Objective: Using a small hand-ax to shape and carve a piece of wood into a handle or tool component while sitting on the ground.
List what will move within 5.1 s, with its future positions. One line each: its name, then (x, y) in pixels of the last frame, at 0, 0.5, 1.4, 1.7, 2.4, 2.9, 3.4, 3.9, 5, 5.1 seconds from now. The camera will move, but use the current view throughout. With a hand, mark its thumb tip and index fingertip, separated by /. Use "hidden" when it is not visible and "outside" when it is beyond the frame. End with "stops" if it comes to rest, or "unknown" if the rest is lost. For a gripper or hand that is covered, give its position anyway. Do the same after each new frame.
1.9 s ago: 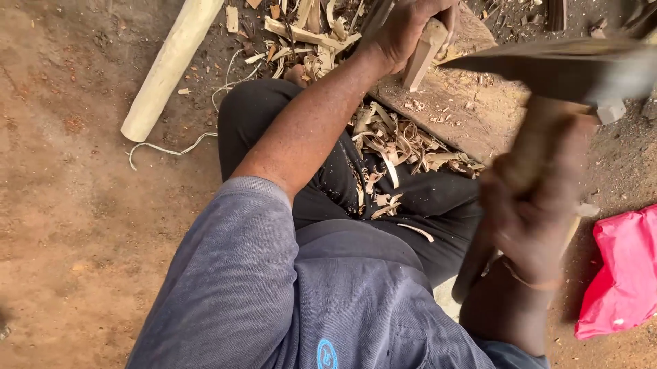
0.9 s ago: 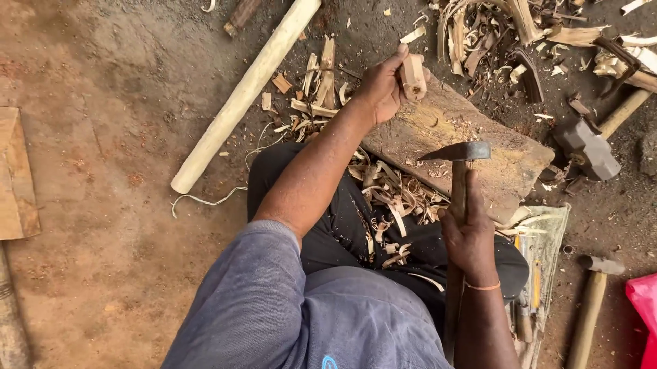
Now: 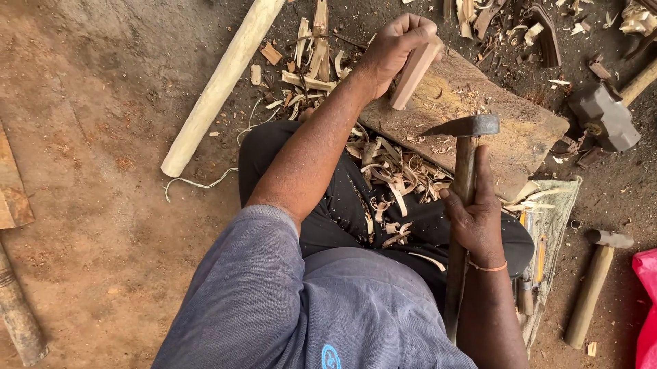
hand adze with iron head and wooden handle: (463, 179) (464, 177) (464, 179) (464, 180) (545, 168) (577, 173) (575, 178) (552, 156) (450, 178) (460, 176)
short carved wooden piece: (415, 74) (417, 78) (426, 79) (425, 80) (423, 102) (424, 103) (421, 111) (422, 108) (418, 109) (424, 101)
left hand: (430, 28)/(430, 32) (443, 54)/(428, 39) (447, 57)/(432, 46) (443, 51)/(429, 49) (443, 71)/(438, 76) (447, 74)/(440, 77) (447, 81)/(440, 83) (447, 77)/(440, 81) (438, 75)/(432, 79) (436, 74)/(438, 77)
right hand: (443, 191)/(484, 145) (442, 190)/(486, 144) (442, 191)/(486, 146) (442, 193)/(487, 147) (496, 199)/(588, 147) (519, 203)/(620, 148) (515, 208)/(612, 162) (500, 184)/(576, 124) (443, 196)/(463, 143) (442, 197)/(469, 143)

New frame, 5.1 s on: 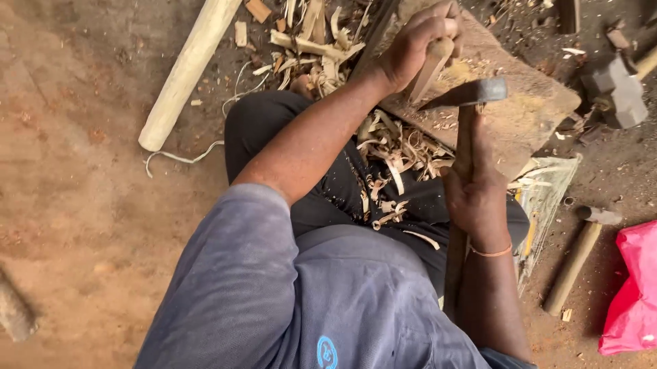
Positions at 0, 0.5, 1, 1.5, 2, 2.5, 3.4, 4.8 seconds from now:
hand adze with iron head and wooden handle: (466, 154) (551, 158) (518, 142) (507, 141) (538, 138) (541, 144) (535, 148) (489, 137)
short carved wooden piece: (431, 68) (434, 78) (430, 80) (427, 81) (432, 74) (432, 74) (432, 69) (427, 73)
left hand: (448, 37)/(449, 41) (461, 50)/(453, 51) (461, 46)/(454, 49) (459, 45)/(452, 49) (462, 43)/(454, 45) (455, 43)/(450, 46) (451, 36)/(450, 37) (459, 45)/(450, 51)
right hand: (444, 176)/(479, 118) (498, 188)/(590, 138) (494, 175)/(594, 120) (479, 169)/(550, 108) (492, 174)/(583, 109) (491, 174)/(577, 116) (487, 175)/(571, 121) (475, 158)/(541, 96)

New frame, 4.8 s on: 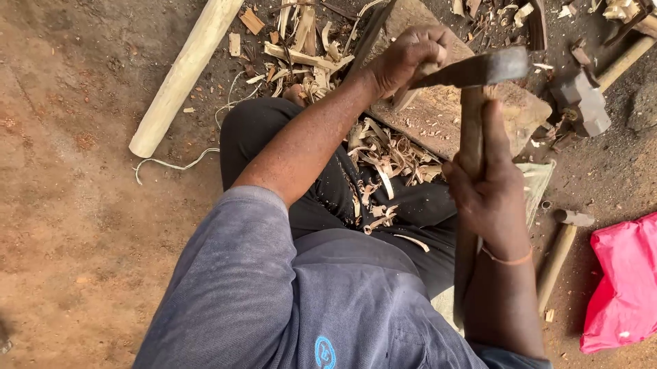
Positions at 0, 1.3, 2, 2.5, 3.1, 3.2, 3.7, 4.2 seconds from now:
hand adze with iron head and wooden handle: (472, 144) (437, 151) (442, 160) (543, 152) (470, 139) (502, 139) (524, 136) (531, 145)
short carved wooden piece: (413, 86) (414, 79) (411, 66) (414, 81) (412, 84) (414, 82) stops
left hand: (441, 60)/(433, 66) (435, 50)/(436, 48) (432, 17)/(438, 36) (443, 52)/(436, 58) (444, 49)/(437, 56) (445, 52)/(436, 55) (443, 51)/(437, 54) (442, 48)/(438, 47)
right hand: (460, 164)/(517, 106) (444, 175)/(483, 117) (426, 182)/(461, 133) (486, 192)/(589, 144) (470, 174)/(531, 116) (468, 181)/(523, 116) (478, 182)/(559, 124) (481, 183)/(559, 136)

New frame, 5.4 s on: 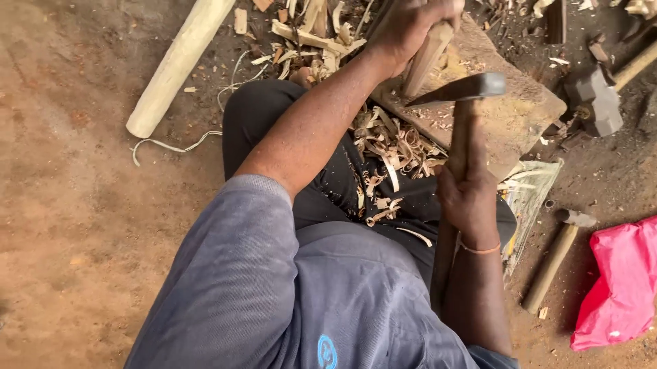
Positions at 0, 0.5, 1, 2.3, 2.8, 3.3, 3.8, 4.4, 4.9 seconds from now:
hand adze with iron head and wooden handle: (461, 149) (527, 140) (567, 144) (510, 136) (560, 144) (506, 137) (462, 141) (460, 150) (558, 138)
left hand: (451, 16)/(450, 23) (459, 24)/(449, 45) (468, 23)/(454, 45) (458, 20)/(453, 46) (462, 24)/(453, 48) (459, 22)/(448, 47) (457, 17)/(446, 43) outside/(451, 25) outside/(454, 36)
right hand: (439, 170)/(474, 116) (489, 177)/(565, 117) (490, 183)/(567, 129) (468, 183)/(539, 122) (494, 181)/(600, 133) (476, 169)/(553, 121) (453, 164)/(499, 108) (442, 173)/(479, 123) (497, 186)/(599, 121)

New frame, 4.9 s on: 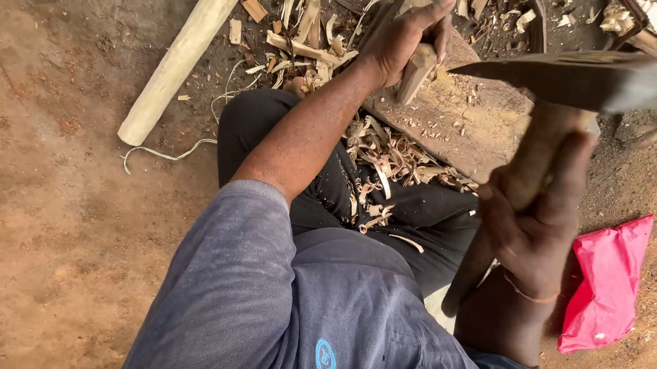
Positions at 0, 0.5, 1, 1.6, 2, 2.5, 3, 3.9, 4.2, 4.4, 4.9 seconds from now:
hand adze with iron head and wooden handle: (537, 152) (553, 158) (491, 143) (487, 138) (467, 145) (472, 142) (489, 145) (445, 164) (461, 148) (528, 141) (506, 142)
left hand: (444, 9)/(439, 53) (453, 17)/(439, 61) (452, 16)/(437, 55) (451, 15)/(444, 46) (454, 19)/(447, 47) (446, 21)/(441, 45) (439, 16)/(436, 47) outside/(445, 38) (452, 23)/(440, 54) (460, 26)/(444, 56) (462, 31)/(448, 58)
right hand: (483, 196)/(573, 136) (499, 197)/(610, 150) (464, 175)/(518, 115) (459, 171)/(512, 107) (448, 175)/(488, 111) (450, 174)/(496, 117) (460, 178)/(522, 124) (427, 181)/(465, 140) (441, 178)/(480, 122) (482, 186)/(570, 132) (482, 175)/(558, 125)

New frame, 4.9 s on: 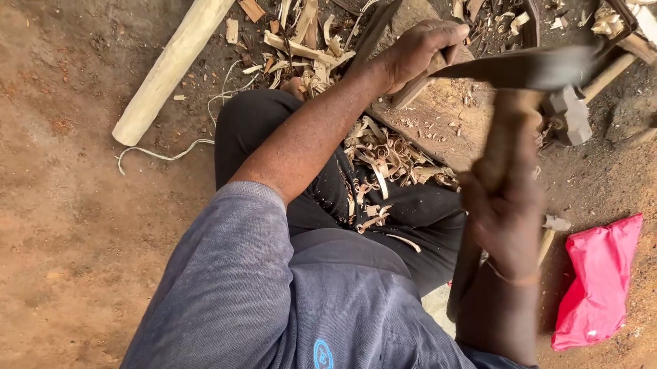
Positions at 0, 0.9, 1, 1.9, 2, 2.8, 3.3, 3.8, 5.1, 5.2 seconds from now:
hand adze with iron head and wooden handle: (503, 144) (476, 143) (482, 139) (473, 144) (513, 140) (465, 148) (447, 160) (529, 152) (527, 146) (460, 149)
short carved wooden piece: (419, 82) (416, 84) (419, 80) (425, 79) (422, 76) (420, 74) (419, 67) (417, 80) (419, 76) (420, 73)
left hand: (459, 32)/(445, 59) (458, 32)/(442, 58) (457, 29)/(443, 54) (461, 33)/(452, 54) (459, 33)/(449, 52) (449, 27)/(441, 52) (442, 9)/(446, 40) (459, 31)/(444, 65) (455, 26)/(441, 56) (455, 27)/(441, 58)
right hand: (479, 176)/(555, 127) (456, 174)/(498, 113) (457, 173)/(506, 115) (452, 177)/(496, 115) (476, 177)/(545, 138) (434, 177)/(475, 122) (434, 179)/(467, 129) (483, 188)/(581, 145) (487, 188)/(576, 129) (453, 178)/(504, 128)

